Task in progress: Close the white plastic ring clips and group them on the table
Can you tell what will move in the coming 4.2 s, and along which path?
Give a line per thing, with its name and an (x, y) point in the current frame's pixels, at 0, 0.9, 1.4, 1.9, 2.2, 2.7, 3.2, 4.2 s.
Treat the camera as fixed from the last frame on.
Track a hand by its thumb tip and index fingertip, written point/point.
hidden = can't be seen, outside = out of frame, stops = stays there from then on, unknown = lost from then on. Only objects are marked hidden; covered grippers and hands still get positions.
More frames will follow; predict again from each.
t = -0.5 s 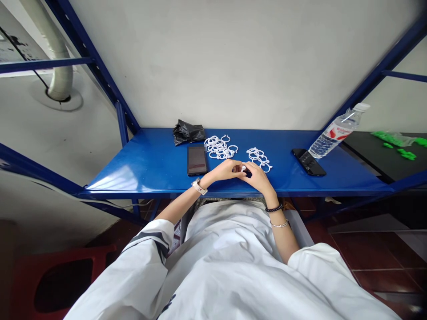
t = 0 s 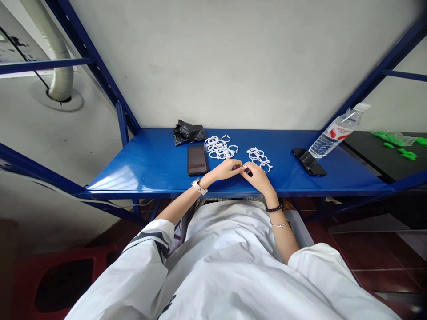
left hand: (246, 168)/(241, 173) (244, 162)/(241, 166) (245, 162)/(242, 168) (244, 163)/(242, 169) (243, 164)/(243, 168) (244, 162)/(243, 166) (246, 165)/(244, 165) (245, 170)/(245, 162)
right hand: (240, 170)/(242, 172) (246, 164)/(247, 172) (247, 165)/(244, 164) stops

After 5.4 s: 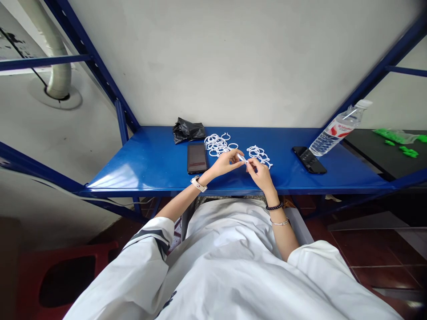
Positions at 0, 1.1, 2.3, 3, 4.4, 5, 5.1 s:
left hand: (246, 163)/(244, 157) (245, 155)/(235, 163) (246, 159)/(242, 159) (245, 159)/(240, 162) (244, 156)/(246, 155) (244, 155)/(244, 158) (244, 155)/(244, 159)

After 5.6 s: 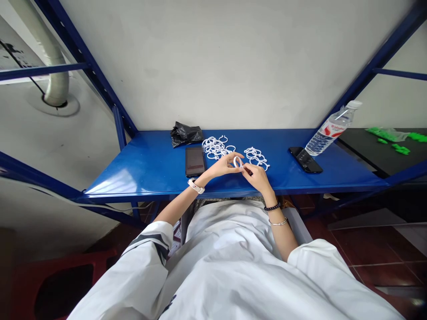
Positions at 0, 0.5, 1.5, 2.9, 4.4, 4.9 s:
white plastic ring clip: (238, 163) (235, 163) (235, 165) (234, 167) (226, 164) (226, 164)
left hand: (244, 170)/(244, 159) (242, 170)/(243, 159) (240, 171)/(241, 165) (242, 161)/(233, 170) (235, 167)/(233, 161) (235, 166)/(233, 161)
right hand: (241, 169)/(243, 174) (240, 170)/(243, 175) (240, 170)/(240, 174) (239, 170)/(238, 169) (230, 168)/(231, 173) (231, 170)/(233, 174)

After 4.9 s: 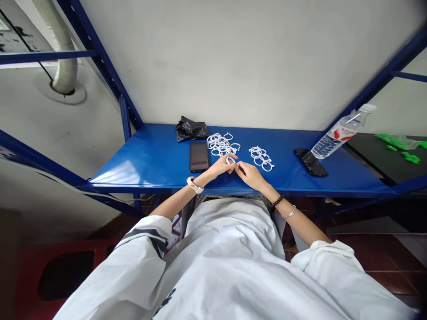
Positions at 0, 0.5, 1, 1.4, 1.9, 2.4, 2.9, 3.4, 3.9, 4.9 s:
right hand: (236, 168)/(237, 172) (236, 168)/(238, 173) (238, 165)/(238, 168) (240, 164)/(238, 163) (240, 166)/(237, 165) (239, 166)/(237, 166) (239, 166)/(237, 167) (239, 166)/(237, 167) (243, 162)/(242, 163) (240, 165)/(238, 165)

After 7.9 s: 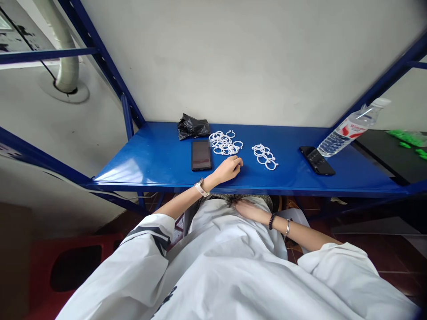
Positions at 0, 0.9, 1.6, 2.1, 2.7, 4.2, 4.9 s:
left hand: (237, 166)/(242, 168) (242, 156)/(237, 158) (239, 150)/(234, 154) (241, 159)/(240, 149) (245, 162)/(242, 150) (247, 159)/(236, 149) (245, 156)/(235, 149)

